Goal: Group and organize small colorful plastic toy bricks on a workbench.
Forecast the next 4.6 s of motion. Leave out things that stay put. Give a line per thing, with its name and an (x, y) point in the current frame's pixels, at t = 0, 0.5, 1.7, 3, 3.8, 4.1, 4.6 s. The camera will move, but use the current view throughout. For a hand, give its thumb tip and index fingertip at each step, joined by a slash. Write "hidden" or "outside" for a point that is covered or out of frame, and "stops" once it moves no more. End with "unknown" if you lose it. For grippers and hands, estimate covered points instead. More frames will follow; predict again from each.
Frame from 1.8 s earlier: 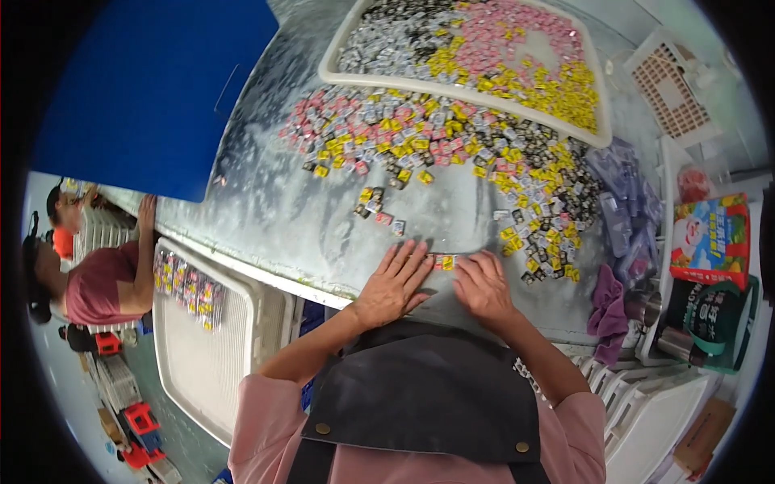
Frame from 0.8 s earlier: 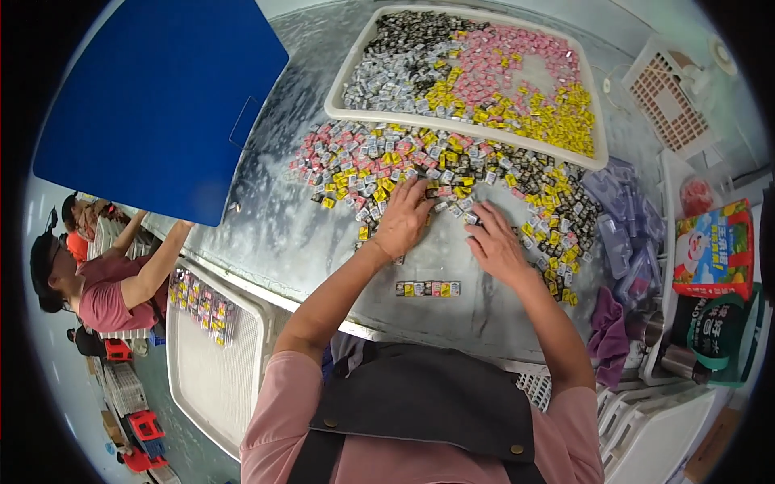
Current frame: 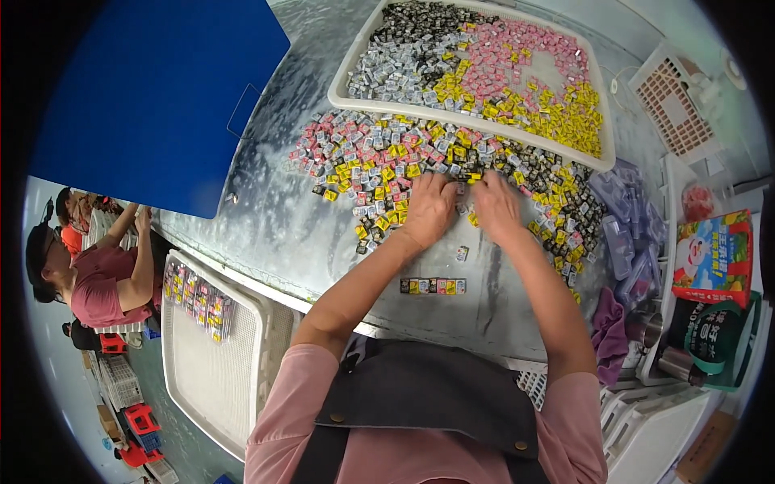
short row of grey, black and yellow bricks: hidden hidden (467, 251) (438, 278) (436, 283) (441, 281) (447, 284)
left hand: (450, 198)/(457, 189) (440, 228)/(440, 215) (454, 256)/(455, 243) (431, 285)/(435, 272) (427, 293)/(439, 275) (424, 296)/(434, 273) (426, 277)/(424, 244)
right hand: (478, 196)/(475, 191) (476, 241)/(479, 236) (472, 261)/(474, 246) (445, 287)/(445, 273) (444, 311)/(448, 287) (464, 297)/(479, 267) (500, 246)/(513, 216)

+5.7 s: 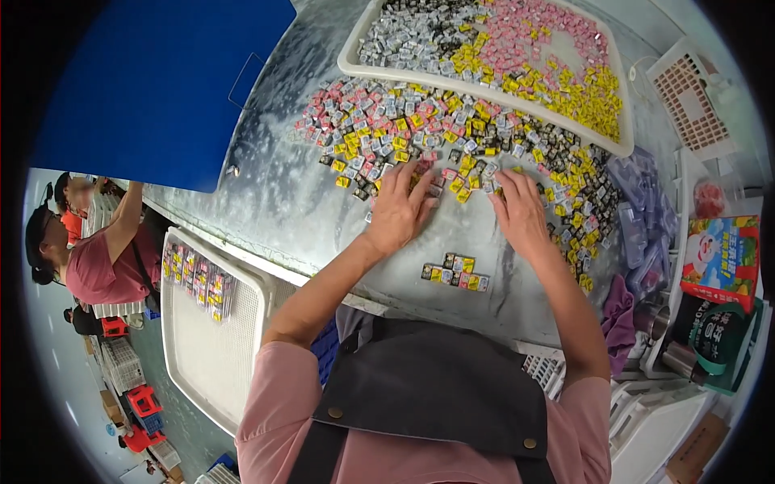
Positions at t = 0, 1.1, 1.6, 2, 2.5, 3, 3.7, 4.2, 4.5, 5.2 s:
clear blister pack of toy bricks: (455, 275) (363, 242) (290, 211) stops
clear plastic blister tray: hidden hidden hidden hidden (627, 242) (545, 253) (443, 270) stops
short row of grey, black and yellow bricks: (459, 263) (362, 231) (286, 205) stops
left hand: (432, 202)/(430, 172) (347, 264)/(346, 241) (283, 234)/(273, 218) (293, 235)/(282, 213) (308, 243)/(302, 218) (377, 244)/(375, 218) (446, 204)/(449, 179) (448, 200)/(440, 181) (439, 190)/(427, 173) (448, 212)/(458, 193)
right hand: (496, 199)/(500, 178) (572, 220)/(581, 208) (615, 244)/(622, 240) (617, 248)/(621, 243) (620, 242)/(621, 241) (547, 245)/(542, 237) (476, 213)/(478, 192) (472, 202)/(472, 186) (489, 192)/(497, 181) (487, 218)/(485, 197)

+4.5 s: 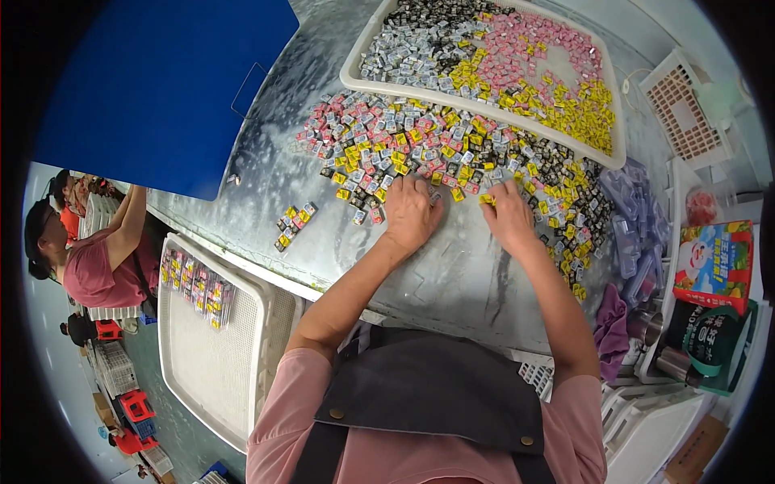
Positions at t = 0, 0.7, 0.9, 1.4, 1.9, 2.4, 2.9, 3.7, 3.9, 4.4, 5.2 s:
left hand: (437, 203)/(425, 187) (445, 225)/(455, 206) (441, 220)/(448, 200) (458, 225)/(460, 212) (451, 221)/(455, 200) (450, 230)/(464, 215) (444, 219)/(448, 201) (452, 226)/(458, 214) (450, 227)/(457, 215) (450, 226)/(456, 211) (448, 257)/(453, 247)
right hand: (485, 205)/(493, 195) (483, 230)/(481, 210) (481, 224)/(476, 201) (473, 218)/(471, 201) (489, 199)/(478, 184) (491, 237)/(492, 223) (483, 172)/(484, 167) (493, 244)/(502, 228) (493, 240)/(503, 225) (504, 189)/(505, 176) (513, 238)/(513, 227)

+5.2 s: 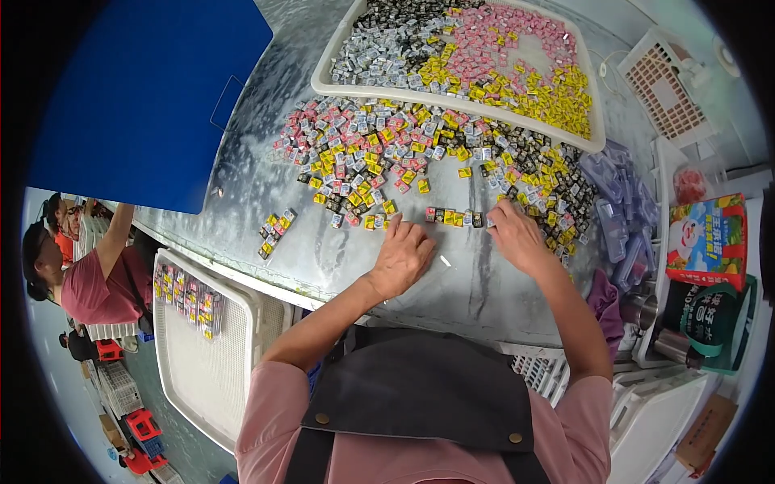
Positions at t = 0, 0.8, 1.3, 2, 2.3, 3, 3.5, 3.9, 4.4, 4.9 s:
clear plastic blister tray: (429, 278) (430, 273) (430, 273) (430, 273) (430, 273) (430, 269) (433, 256) stops
row of pink, black, yellow and grey bricks: (455, 218) (451, 220) (446, 217) (439, 220) (437, 219) (430, 272) (433, 255) stops
left hand: (428, 253)/(432, 242) (438, 230)/(441, 211) (434, 227)/(438, 212) (426, 230)/(433, 213) (424, 229)/(429, 212) (419, 285)/(419, 268) (413, 263)/(422, 247) (404, 269)/(413, 250) (403, 282)/(407, 258) (416, 282)/(427, 257)
right hand: (494, 230)/(492, 219) (463, 231)/(466, 214) (456, 226)/(457, 212) (452, 228)/(450, 211) (451, 227)/(448, 212) (450, 269)/(440, 261) (454, 265)/(449, 249) (455, 270)/(451, 261) (452, 273)/(449, 260) (452, 265)/(450, 258)

